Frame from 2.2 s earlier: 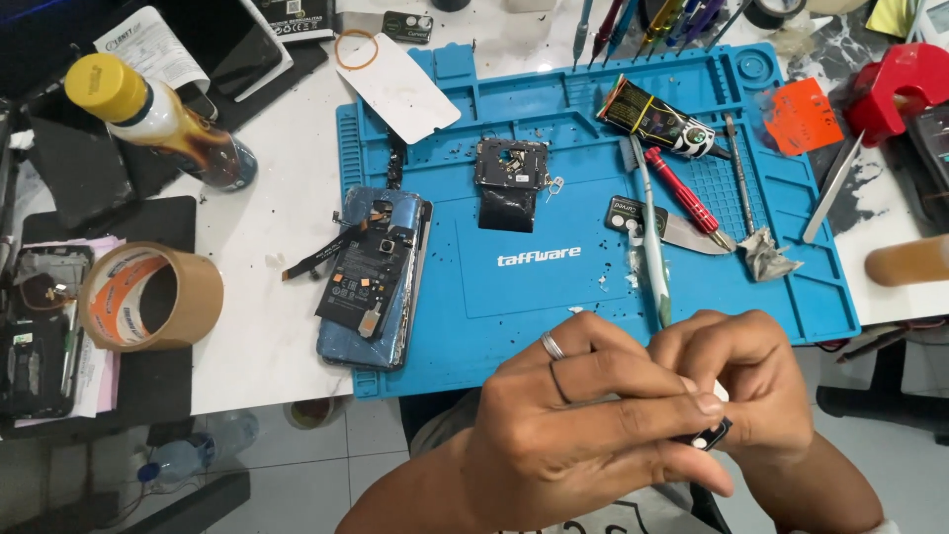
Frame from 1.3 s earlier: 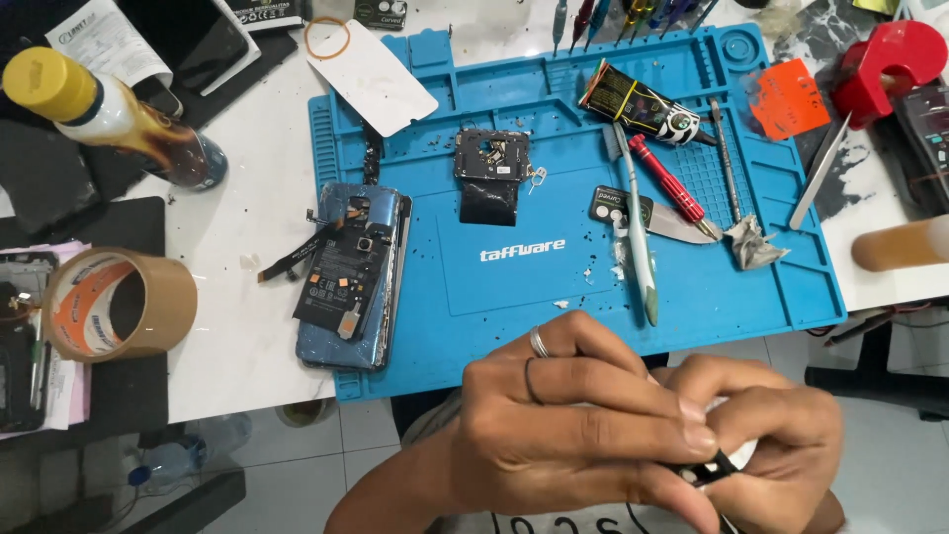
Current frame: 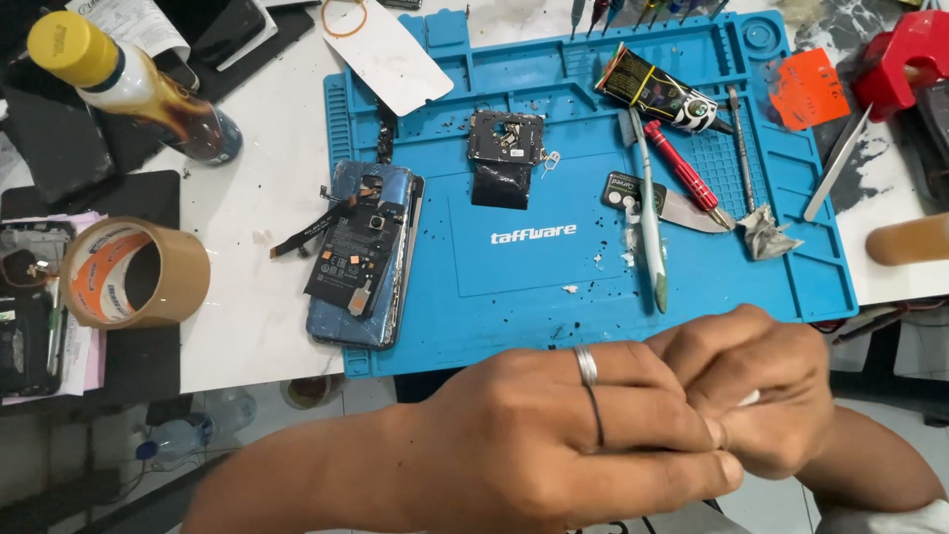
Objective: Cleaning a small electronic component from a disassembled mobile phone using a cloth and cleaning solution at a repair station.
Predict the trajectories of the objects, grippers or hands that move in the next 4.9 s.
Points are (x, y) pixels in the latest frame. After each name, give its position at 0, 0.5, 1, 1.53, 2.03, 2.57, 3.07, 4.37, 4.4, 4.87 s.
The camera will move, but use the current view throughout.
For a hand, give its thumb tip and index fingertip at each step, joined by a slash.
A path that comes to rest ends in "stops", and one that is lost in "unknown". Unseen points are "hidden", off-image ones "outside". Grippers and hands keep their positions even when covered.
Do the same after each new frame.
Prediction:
small black camera lens cover: (676, 461) (671, 448) (632, 381) (601, 329) (579, 292) (612, 327) hidden (578, 341) stops
crumpled white tissue: (749, 398) (713, 419) (679, 440) (618, 343) (693, 298) (659, 293) (657, 301) (690, 355) (687, 357) (678, 333)
left hand: (692, 506)/(732, 482) (672, 462)/(696, 429) (648, 455)/(661, 424) (648, 485)/(660, 420) (574, 319)/(567, 274) (583, 344)/(612, 294) unknown
right hand: (678, 431)/(689, 437) (687, 473)/(687, 429) (683, 418)/(667, 432) (627, 343)/(621, 367) (716, 294)/(698, 312) (673, 294)/(652, 294) (682, 303)/(663, 307) (688, 345)/(673, 343) (686, 346)/(669, 343) (660, 328)/(654, 323)

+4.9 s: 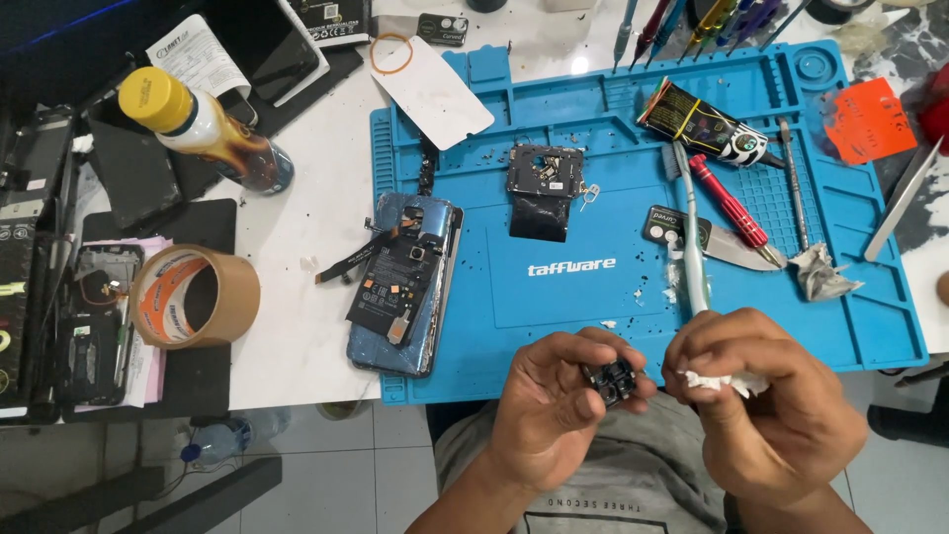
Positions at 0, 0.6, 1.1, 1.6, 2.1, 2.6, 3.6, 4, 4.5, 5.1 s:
small black camera lens cover: (611, 381) (606, 375) (611, 371) (616, 370) (615, 385) (617, 388) (613, 389) (622, 415) (620, 405) (617, 393)
crumpled white tissue: (724, 383) (711, 389) (686, 354) (687, 367) (660, 378) (637, 372) (659, 376) (638, 396) (667, 386) (644, 373)
left hand: (597, 398)/(609, 359) (592, 385)/(603, 350) (603, 387)/(606, 339) (622, 397)/(608, 352) (623, 412)/(611, 366) (629, 417)/(615, 371) (626, 422)/(612, 375) (635, 450)/(621, 399) (629, 424)/(645, 404) (625, 420)/(582, 318)
right hand: (704, 377)/(697, 370) (696, 379)/(694, 382) (669, 375)/(660, 318) (648, 367)/(633, 361) (650, 383)/(639, 371) (646, 385)/(637, 380) (647, 400)/(635, 377) (672, 417)/(641, 395) (665, 394)/(642, 383) (650, 399)/(651, 371)

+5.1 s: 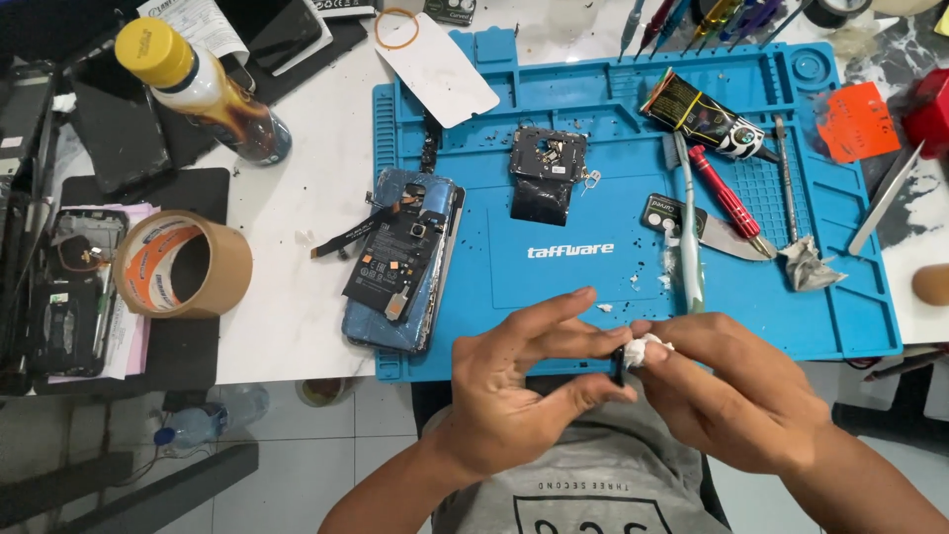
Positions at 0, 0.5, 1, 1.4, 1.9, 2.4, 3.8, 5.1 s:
small black camera lens cover: (618, 366) (614, 358) (610, 351) (598, 366) (602, 375) (611, 366) (605, 364) (585, 359)
crumpled white tissue: (642, 350) (662, 345) (660, 320) (719, 358) (696, 390) (724, 395) (619, 359) (599, 348)
left hand: (624, 394)/(587, 293) (626, 364)/(625, 348) (610, 371)/(590, 299) (581, 388)/(586, 276) (587, 399)/(592, 293) (602, 386)/(597, 296) (613, 398)/(599, 351) (590, 386)/(575, 339)
right hand: (646, 376)/(651, 347) (652, 351)/(643, 342) (675, 324)/(650, 328) (725, 375)/(740, 344) (698, 380)/(687, 372) (685, 370)/(678, 378) (630, 379)/(626, 360) (616, 368)/(607, 345)

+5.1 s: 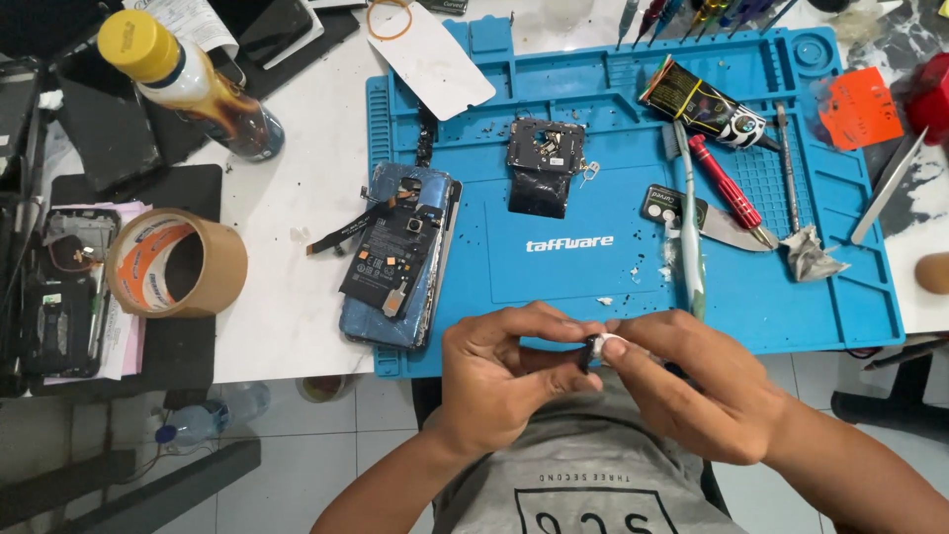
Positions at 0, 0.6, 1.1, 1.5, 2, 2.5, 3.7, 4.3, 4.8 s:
small black camera lens cover: (589, 355) (602, 359) (598, 376) (599, 388) (594, 369) (588, 366) (562, 337) (681, 506) (616, 335)
crumpled white tissue: (603, 344) (635, 329) (612, 361) (630, 360) (620, 358) (598, 360) (714, 301) (772, 276) (765, 291)
left hand: (594, 382)/(579, 335) (610, 380)/(593, 351) (605, 405)/(590, 356) (606, 406)/(588, 376) (602, 400)/(591, 350) (591, 389)/(586, 345) (557, 360)/(560, 310) (638, 497)/(642, 427) (630, 354)/(606, 306)
right hand: (620, 364)/(611, 341) (615, 340)/(601, 327) (637, 408)/(619, 363) (613, 371)/(605, 368) (617, 371)/(618, 359) (626, 392)/(613, 361) (728, 292)/(705, 310) (790, 277)/(772, 279) (777, 296)/(767, 292)

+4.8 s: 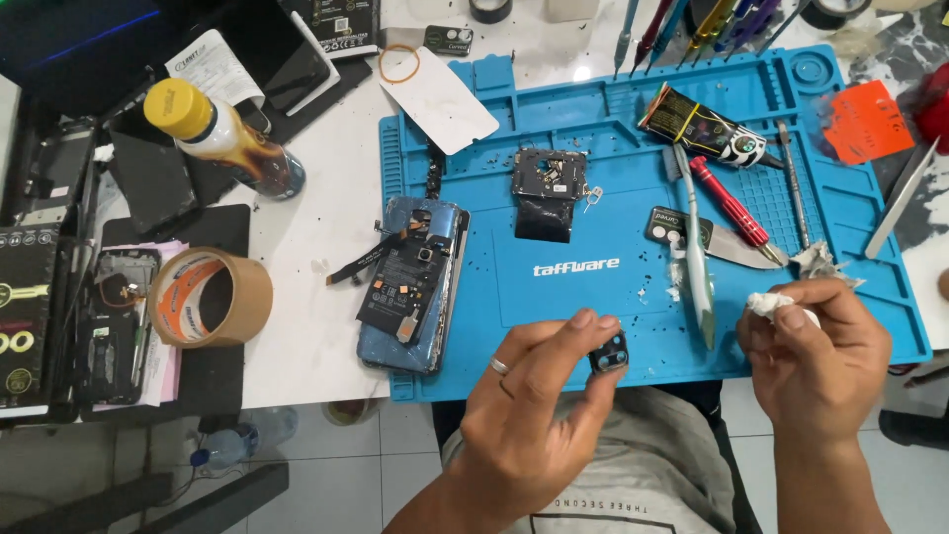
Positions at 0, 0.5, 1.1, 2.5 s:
small black camera lens cover: (608, 353) (643, 383) (647, 387) (611, 383)
crumpled white tissue: (771, 306) (737, 422) (687, 388) (697, 373)
left hand: (625, 372)/(593, 326) (655, 389)/(606, 330) (650, 419)/(613, 343) (592, 395)/(576, 327)
right hand: (783, 311)/(774, 307) (743, 418)/(738, 389) (674, 389)/(691, 377) (708, 377)/(709, 357)

